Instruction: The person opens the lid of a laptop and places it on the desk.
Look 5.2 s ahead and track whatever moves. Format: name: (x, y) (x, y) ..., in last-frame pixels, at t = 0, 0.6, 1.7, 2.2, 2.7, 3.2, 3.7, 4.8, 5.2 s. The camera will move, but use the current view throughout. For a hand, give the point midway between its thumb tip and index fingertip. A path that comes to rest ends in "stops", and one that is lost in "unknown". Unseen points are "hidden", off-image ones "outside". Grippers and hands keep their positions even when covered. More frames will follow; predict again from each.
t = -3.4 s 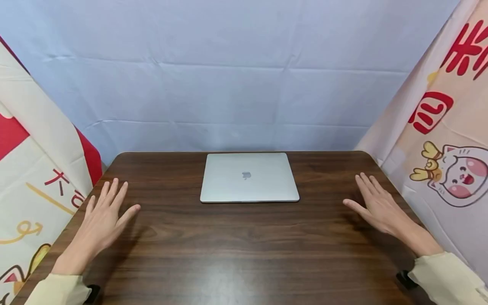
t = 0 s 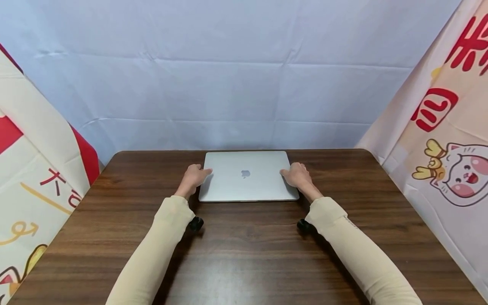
silver laptop: (248, 175) (249, 176) (249, 178) (249, 186) (251, 199) (250, 210) (250, 220) (252, 236) (252, 238)
left hand: (211, 166) (210, 172) (209, 172) (205, 179) (203, 192) (201, 202) (200, 211) (201, 227) (202, 229)
right hand: (291, 174) (291, 174) (298, 172) (301, 176) (305, 188) (306, 197) (307, 207) (309, 227) (311, 230)

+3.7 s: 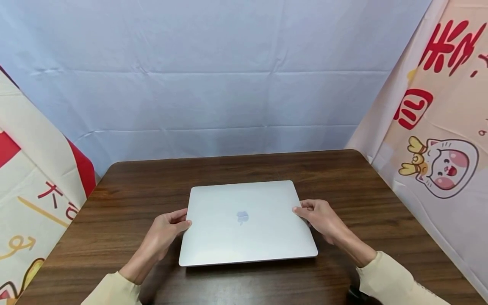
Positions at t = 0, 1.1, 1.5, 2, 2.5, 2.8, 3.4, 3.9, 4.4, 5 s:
silver laptop: (246, 222) (248, 237) (247, 240) stops
left hand: (196, 216) (198, 231) (198, 233) (198, 234) (199, 234) (199, 234) (200, 235) (202, 241) (211, 252) (212, 263)
right hand: (299, 207) (303, 226) (305, 229) (304, 231) (305, 232) (306, 233) (304, 233) (295, 230) (280, 246) (264, 262)

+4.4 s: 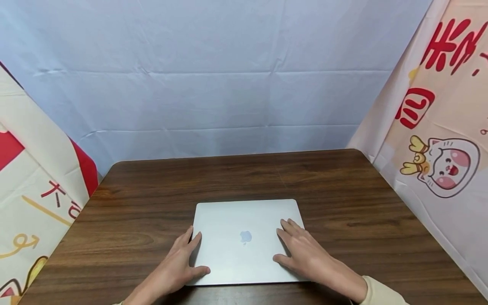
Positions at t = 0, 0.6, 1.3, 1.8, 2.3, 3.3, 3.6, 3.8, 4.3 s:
left hand: (212, 251) (214, 262) (215, 262) (215, 262) (214, 261) (204, 253) (203, 257) stops
right hand: (281, 245) (265, 261) (257, 269) (259, 272) (263, 274) (263, 266) (262, 263) (260, 258) (261, 242)

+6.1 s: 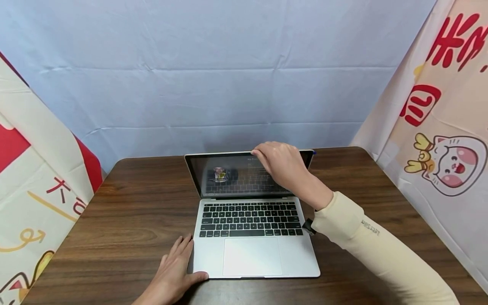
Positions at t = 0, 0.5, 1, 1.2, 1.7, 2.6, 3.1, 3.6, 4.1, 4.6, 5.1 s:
right hand: (258, 154) (257, 145) (259, 141) (260, 141) (257, 137) (256, 135) (256, 135) (256, 134) (256, 134) (257, 133) (263, 133)

